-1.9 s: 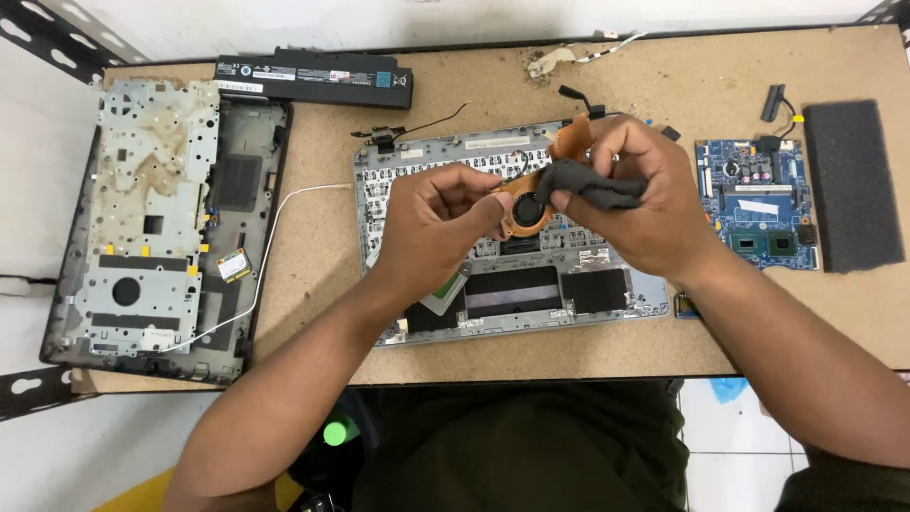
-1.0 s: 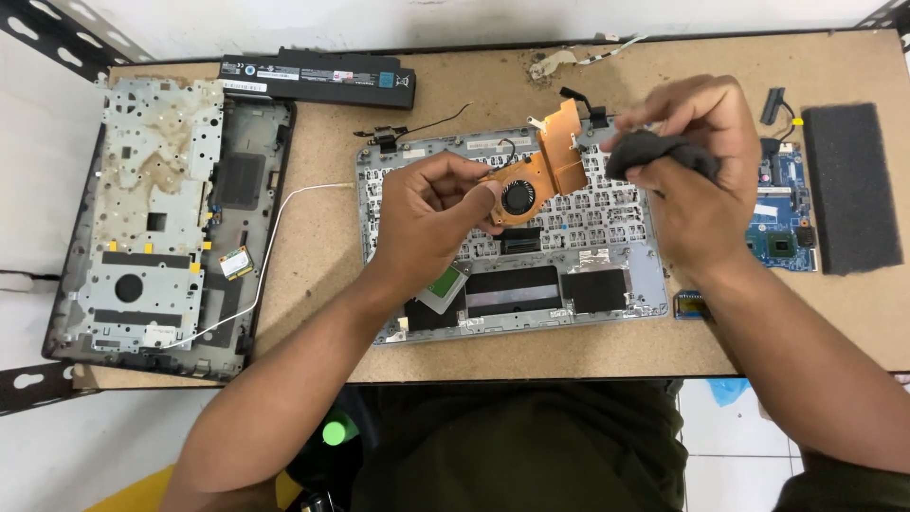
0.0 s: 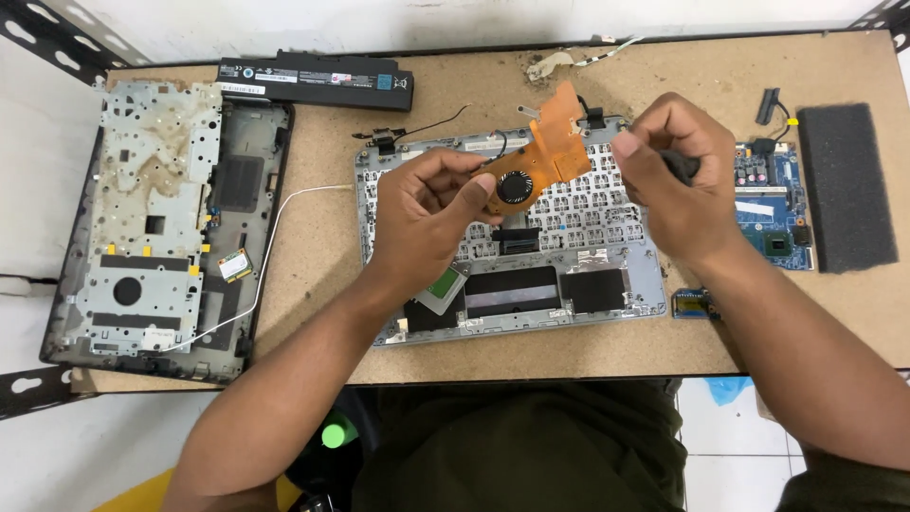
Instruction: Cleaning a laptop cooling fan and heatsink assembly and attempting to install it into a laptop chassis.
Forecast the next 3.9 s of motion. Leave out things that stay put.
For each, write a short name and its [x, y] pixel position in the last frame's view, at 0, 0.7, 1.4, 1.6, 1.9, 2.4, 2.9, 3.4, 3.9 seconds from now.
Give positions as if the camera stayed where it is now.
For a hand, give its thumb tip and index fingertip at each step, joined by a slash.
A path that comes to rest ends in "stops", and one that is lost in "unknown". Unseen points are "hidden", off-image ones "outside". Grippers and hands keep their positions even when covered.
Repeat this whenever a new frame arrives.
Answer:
copper heatsink and fan assembly: [540, 164] [542, 160] [543, 164] [545, 170] [519, 145] [515, 141] [516, 148] stops
dark grey cleaning cloth: [678, 166] [610, 186] [608, 193] [609, 195] [611, 194] [581, 188] [561, 191] [559, 198] [564, 177]
left hand: [493, 181]/[496, 171] [492, 177]/[499, 161] [510, 192]/[513, 177] [511, 202]/[512, 183] [495, 181]/[494, 173] [495, 182]/[487, 183] [503, 197]/[486, 197] stops
right hand: [619, 141]/[640, 167] [544, 179]/[553, 183] [550, 179]/[558, 195] [549, 182]/[558, 197] [623, 148]/[609, 147] [545, 180]/[564, 174] [535, 190]/[542, 174] [526, 200]/[534, 178] [551, 175]/[558, 162]

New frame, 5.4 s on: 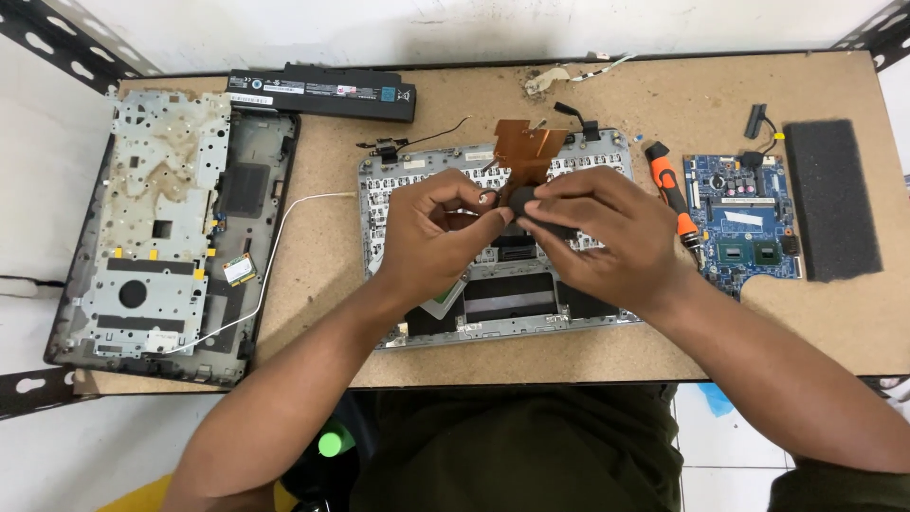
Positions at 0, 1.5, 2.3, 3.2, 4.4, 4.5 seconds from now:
copper heatsink and fan assembly: [528, 165] [509, 140] [505, 142] [510, 150] [516, 149] [523, 155]
dark grey cleaning cloth: [540, 213] [558, 179] [547, 179] [522, 190] [535, 196] [528, 198]
left hand: [504, 211]/[498, 202] [494, 190]/[481, 183] [492, 191]/[482, 188] [494, 200]/[481, 197] [503, 200]/[488, 194] [505, 207]/[493, 200]
right hand: [526, 206]/[526, 212] [554, 189]/[562, 183] [550, 188]/[544, 202] [532, 200]/[523, 218] [545, 193]/[540, 211] [536, 190]/[527, 211]

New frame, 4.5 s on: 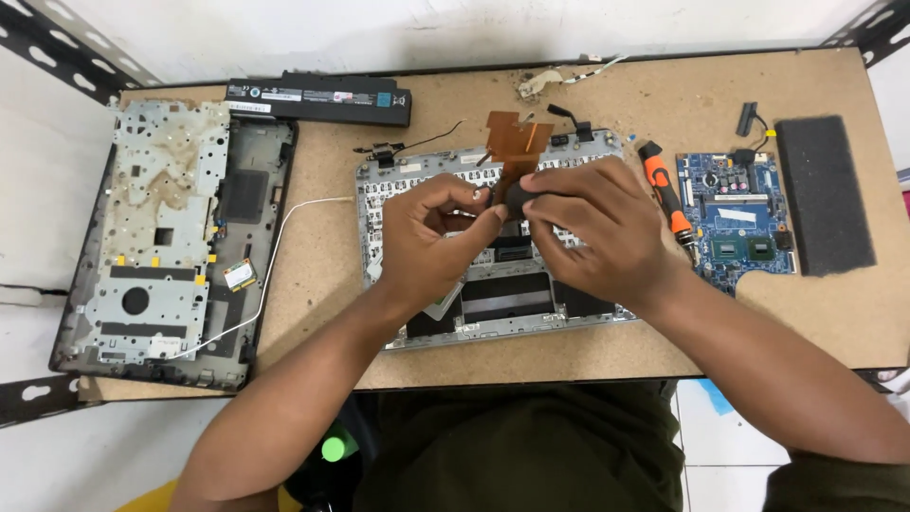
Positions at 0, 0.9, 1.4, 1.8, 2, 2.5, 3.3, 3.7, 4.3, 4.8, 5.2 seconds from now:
copper heatsink and fan assembly: [518, 158] [526, 169] [505, 144] [503, 143] [503, 142] [505, 146] [511, 156] [512, 154] [517, 151] [517, 158] [519, 161]
dark grey cleaning cloth: [523, 199] [526, 210] [572, 191] [566, 191] [564, 185] [561, 195] [524, 192] [517, 203] [516, 203] [515, 207] [516, 211]
left hand: [502, 209]/[489, 202] [507, 213]/[499, 199] [487, 192]/[476, 185] [490, 192]/[476, 184] [490, 192]/[475, 185] [486, 189]/[472, 184] [496, 202]/[489, 194] [494, 200]/[484, 195] [488, 194]/[486, 189] [492, 200]/[488, 192] [491, 202]/[489, 193]
right hand: [531, 191]/[522, 212] [534, 201]/[525, 221] [563, 184]/[562, 177] [547, 195]/[570, 175] [542, 191]/[559, 166] [553, 184]/[541, 174] [537, 186]/[531, 191] [521, 202]/[522, 200] [525, 201]/[525, 205] [523, 200]/[525, 209] [521, 208]/[520, 213]

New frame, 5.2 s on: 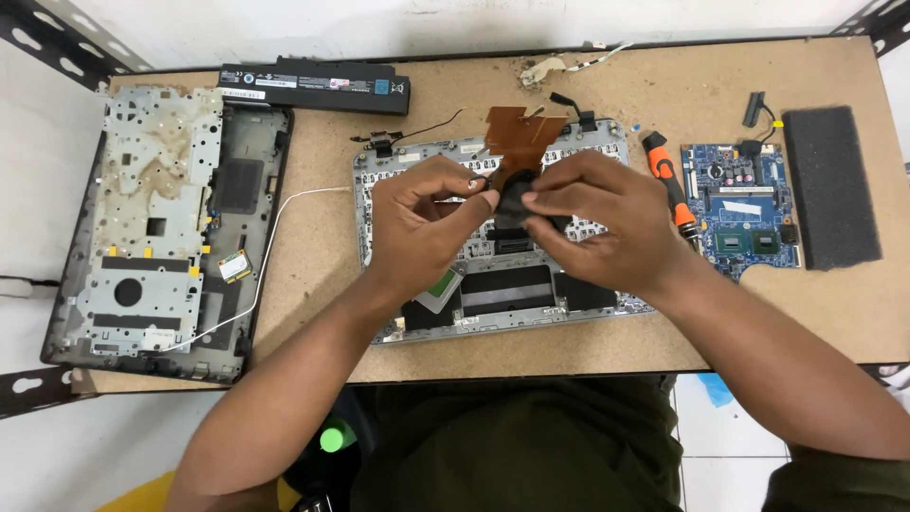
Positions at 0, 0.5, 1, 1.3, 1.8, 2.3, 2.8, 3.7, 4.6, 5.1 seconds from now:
copper heatsink and fan assembly: [520, 151] [519, 149] [519, 144] [517, 145] [515, 143] [512, 139] [511, 137] [514, 146] [521, 148] [493, 180]
dark grey cleaning cloth: [518, 202] [534, 183] [551, 181] [534, 180] [545, 179] [558, 176] [548, 186] [556, 181] [560, 179] [545, 205]
left hand: [491, 193]/[490, 184] [493, 191]/[491, 184] [488, 188]/[489, 180] [491, 188]/[489, 182] [489, 186]/[487, 182] [489, 183]/[481, 175] [492, 185]/[483, 177] [499, 196]/[492, 190] [483, 174]/[485, 169] [506, 203]/[503, 175]
right hand: [522, 199]/[521, 204] [543, 179]/[543, 187] [555, 183]/[563, 183] [541, 177]/[543, 188] [549, 169]/[552, 187] [560, 171]/[565, 182] [541, 185]/[549, 182] [546, 192]/[560, 166] [553, 183]/[572, 162] [532, 215]/[544, 190]

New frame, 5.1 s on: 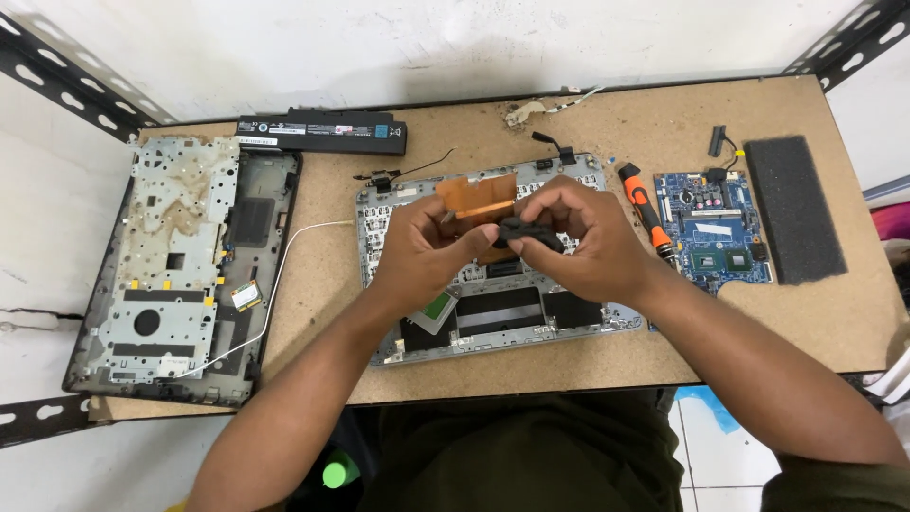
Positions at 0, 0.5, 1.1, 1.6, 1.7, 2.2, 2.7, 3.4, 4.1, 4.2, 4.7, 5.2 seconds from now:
copper heatsink and fan assembly: [482, 212] [478, 205] [501, 230] [499, 239] [499, 238] [497, 231] [506, 233] [503, 231] [503, 233] [501, 235] [508, 232] [506, 244]
dark grey cleaning cloth: [529, 233] [550, 192] [554, 214] [548, 218] [552, 214] [543, 216] [555, 205] [533, 221] [539, 217] [531, 228] [555, 201] [537, 225]
left hand: [494, 232]/[491, 207] [493, 211]/[493, 215] [512, 246]/[506, 250] [507, 251]/[508, 257] [502, 249]/[504, 253] [503, 245]/[499, 253] [500, 246]/[499, 252] [508, 253]/[510, 222] [502, 250]/[510, 215] [502, 251]/[513, 214] [493, 254]/[508, 222] [497, 257]/[506, 232]
right hand: [518, 243]/[527, 220] [536, 201]/[556, 179] [532, 207]/[547, 198] [530, 212]/[542, 203] [536, 206]/[550, 199] [523, 222]/[538, 210] [537, 197]/[550, 192] [513, 221]/[524, 207] [516, 218]/[519, 203] [511, 231]/[514, 214] [526, 201]/[536, 185] [518, 230]/[526, 211]

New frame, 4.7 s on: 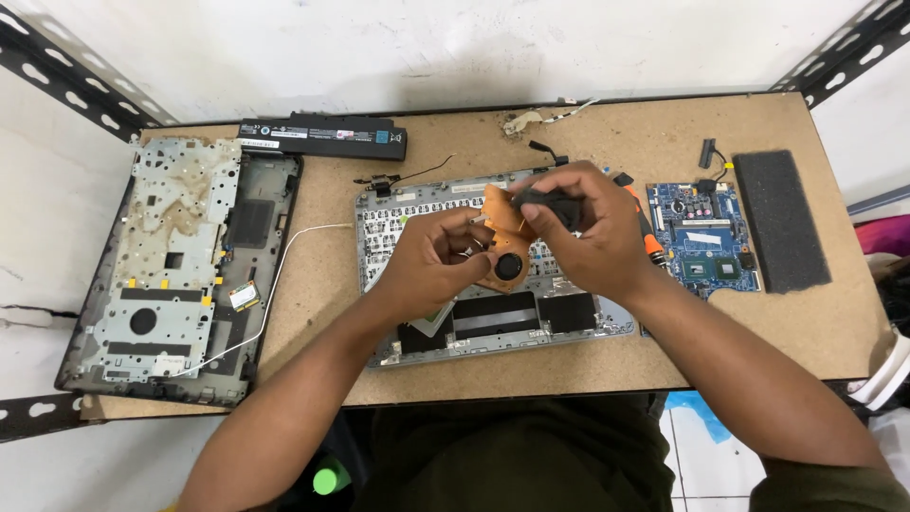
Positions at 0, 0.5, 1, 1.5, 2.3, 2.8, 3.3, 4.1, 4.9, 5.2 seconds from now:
copper heatsink and fan assembly: [506, 236] [504, 248] [517, 220] [515, 228] [509, 230] [497, 205] [488, 205] [499, 212] [502, 202] [504, 196]
dark grey cleaning cloth: [552, 206] [535, 229] [558, 199] [556, 202] [568, 188] [539, 226] [543, 215] [526, 237] [543, 253] [546, 253]
left hand: [491, 257]/[506, 227] [495, 260]/[504, 236] [495, 248]/[496, 203] [488, 249]/[495, 219] [478, 239]/[493, 216] [468, 224]/[478, 201] [471, 220]/[469, 209] [476, 220]/[476, 210] [473, 210]/[480, 191] [473, 215]/[476, 190]
right hand: [524, 206]/[534, 191] [516, 234]/[524, 216] [547, 193]/[563, 185] [528, 196]/[547, 187] [552, 179]/[561, 172] [517, 228]/[527, 212] [528, 211]/[532, 194] [511, 235]/[514, 221] [522, 234]/[494, 228] [529, 229]/[504, 233]

